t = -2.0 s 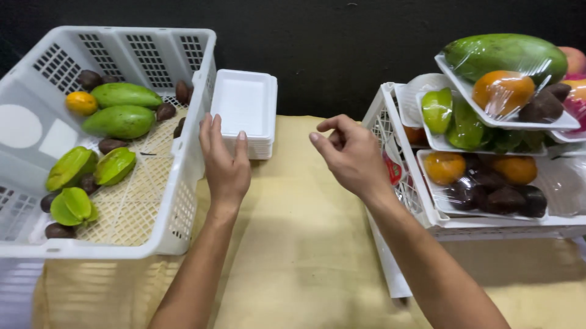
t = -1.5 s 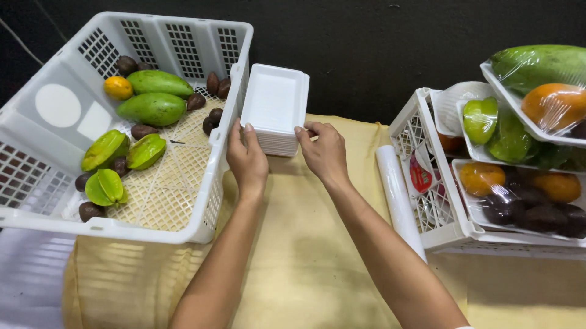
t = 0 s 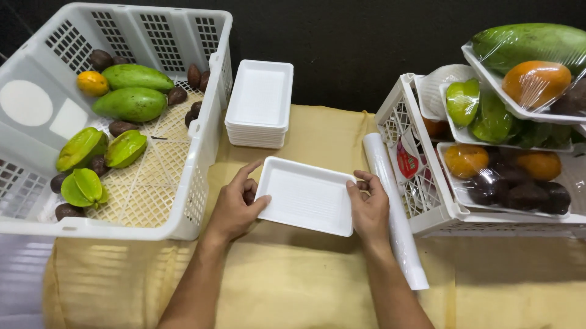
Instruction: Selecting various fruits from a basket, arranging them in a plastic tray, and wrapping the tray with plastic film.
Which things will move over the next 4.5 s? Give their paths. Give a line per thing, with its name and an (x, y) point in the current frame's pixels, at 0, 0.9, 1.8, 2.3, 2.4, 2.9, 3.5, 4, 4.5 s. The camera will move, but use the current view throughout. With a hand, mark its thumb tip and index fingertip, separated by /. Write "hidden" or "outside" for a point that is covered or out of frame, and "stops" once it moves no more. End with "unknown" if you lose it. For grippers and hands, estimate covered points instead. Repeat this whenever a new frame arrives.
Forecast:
white foam tray: (307, 196) (303, 211) stops
green mango: (130, 104) (130, 104) (130, 104) (142, 101) (143, 102) (139, 89) (119, 28) (287, 178) (288, 195)
left hand: (268, 197)/(262, 162) (270, 188)/(265, 175) (151, 104)/(142, 76) (142, 124)/(139, 92) (142, 123)/(140, 90) (146, 114)/(130, 86) (150, 99)/outside (295, 240)/(265, 138) (255, 220)/(248, 199)
right hand: (352, 184)/(359, 172) (343, 190)/(348, 179) (341, 189)/(348, 178) (342, 189)/(350, 178) (342, 189)/(350, 177) (343, 188)/(351, 176) (294, 197)/(314, 146) (285, 228)/(310, 148) (278, 217)/(302, 186)

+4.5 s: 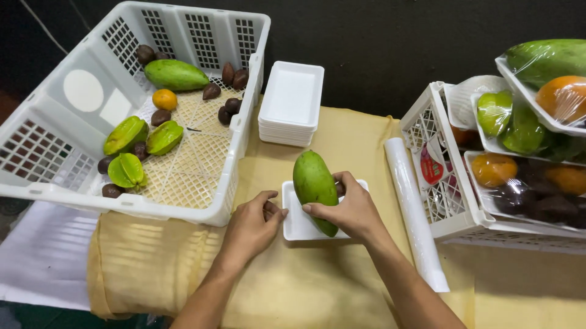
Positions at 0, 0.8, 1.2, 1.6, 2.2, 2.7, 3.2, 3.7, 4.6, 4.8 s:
green mango: (316, 191) (301, 201) (303, 200) (307, 201) (313, 206) stops
small orange: (165, 100) (165, 100) (165, 100) (165, 100) (165, 100) (168, 98) (171, 97) (203, 54) (346, 180) (346, 191)
left hand: (283, 213)/(277, 193) (280, 209)/(275, 203) (281, 211)/(275, 210) (281, 211)/(275, 208) (234, 301)/(265, 271) (185, 107)/(180, 92) (177, 105)/(164, 86) (210, 69)/(201, 48) (316, 203)/(315, 172) (310, 217)/(316, 192)
right hand: (308, 210)/(329, 184) (291, 230)/(322, 195) (298, 228)/(325, 191) (308, 231)/(328, 186) (348, 220)/(359, 199) (354, 218)/(358, 205) (362, 214)/(367, 203) (365, 215)/(369, 203) (338, 194)/(352, 166) (338, 201)/(351, 180)

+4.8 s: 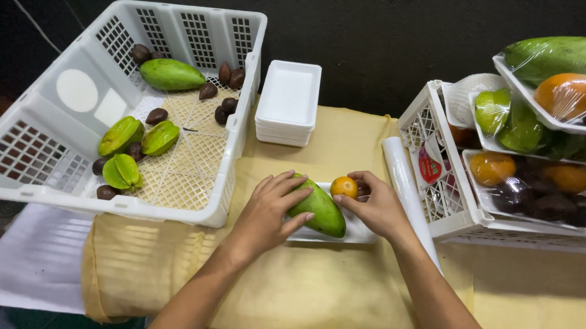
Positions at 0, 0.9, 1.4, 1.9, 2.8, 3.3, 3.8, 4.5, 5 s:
brown snake fruit: (157, 116) (159, 115) (161, 114) (202, 44) (363, 220) (354, 225) stops
brown snake fruit: (208, 90) (208, 90) (208, 90) (208, 90) (208, 90) (208, 90) (208, 90) (202, 95) (296, 187)
left hand: (308, 216)/(314, 190) (185, 102)/(186, 90) (163, 119)/(172, 104) (212, 54)/(210, 32) (307, 219)/(305, 195) (289, 272)/(298, 227) (195, 94)/(190, 82) (198, 101)/(205, 91) (314, 205)/(300, 169)
right hand: (336, 200)/(349, 178) (343, 205)/(354, 177) (359, 209)/(366, 181) (333, 161)/(339, 136) (364, 232)/(366, 215) (358, 239)/(357, 219) (358, 236)/(359, 215) (368, 226)/(368, 208) (330, 230)/(340, 187)

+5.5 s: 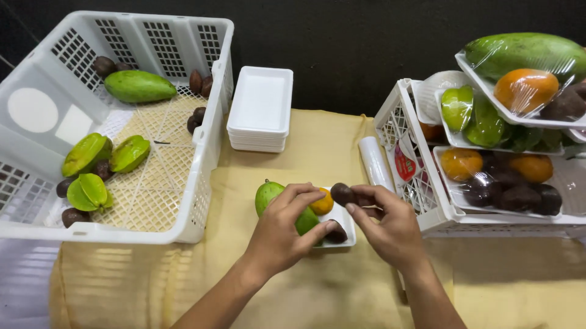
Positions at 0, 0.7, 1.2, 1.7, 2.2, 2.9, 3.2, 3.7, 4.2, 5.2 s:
brown snake fruit: (342, 194) (341, 213) stops
brown snake fruit: (200, 114) (200, 114) (195, 111) (190, 108) (185, 105) (327, 200) (355, 192) (342, 193) (341, 194) (343, 198)
left hand: (334, 224)/(325, 195) (325, 216)/(326, 201) (205, 107)/(208, 100) (212, 115)/(215, 88) (185, 115)/(192, 104) (326, 215)/(325, 186) (326, 212)/(328, 191) (328, 210)/(319, 195) (322, 212)/(322, 190) (260, 238)/(262, 224)
right hand: (350, 208)/(351, 190) (348, 223)/(349, 212) (337, 222)/(340, 205) (356, 210)/(361, 195) (353, 214)/(356, 198) (329, 217)/(333, 188) (353, 199)/(362, 188) (342, 196)/(347, 186) (344, 192)/(345, 185) (366, 236)/(366, 223)

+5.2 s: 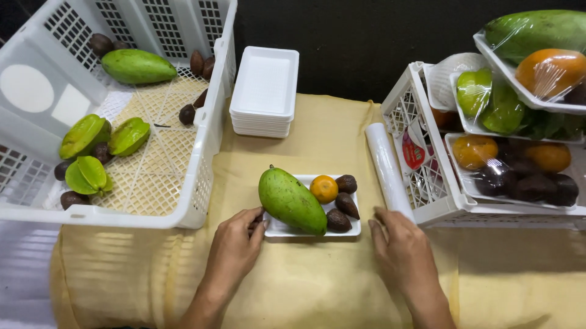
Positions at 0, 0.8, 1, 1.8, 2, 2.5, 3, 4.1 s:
roll of plastic film: (395, 195) (385, 206) (371, 197) (336, 132) (337, 125) (340, 141) (336, 134) (321, 128)
left hand: (264, 224)/(266, 211) (276, 239)/(262, 216) (325, 210)/(311, 172) (369, 114)/(344, 85) (371, 113)/(348, 89) (376, 126)/(350, 105) (370, 112)/(349, 98) (346, 88)/(336, 89)
right hand: (372, 225)/(372, 212) (390, 226)/(386, 201) (388, 232)/(366, 203) (379, 68)/(392, 52) (390, 63)/(401, 53) (394, 79)/(418, 70) (411, 69)/(393, 67) (355, 86)/(346, 94)

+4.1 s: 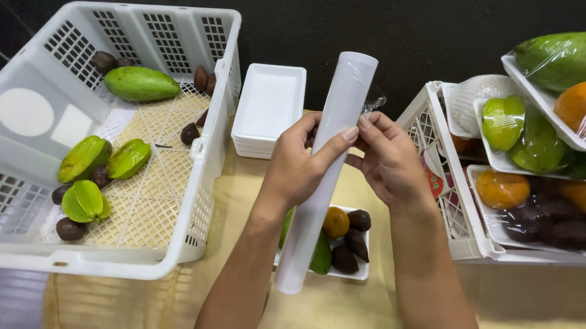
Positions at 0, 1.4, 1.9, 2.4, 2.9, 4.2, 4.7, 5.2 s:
roll of plastic film: (326, 172) (321, 169) (337, 191) (334, 220) (328, 229) (322, 206) (312, 202) (304, 193)
left hand: (356, 131)/(345, 126) (346, 187)/(317, 145) (352, 203)/(327, 168) (353, 229)/(333, 192) (343, 229)/(340, 208) (334, 212)/(317, 184) (315, 202)/(298, 166) (307, 204)/(290, 162)
right hand: (365, 118)/(355, 126) (373, 135)/(368, 138) (350, 204)/(339, 203) (360, 219)/(342, 212) (367, 210)/(363, 212) (344, 245)/(339, 268) (359, 231)/(341, 250) (345, 260)/(341, 277)

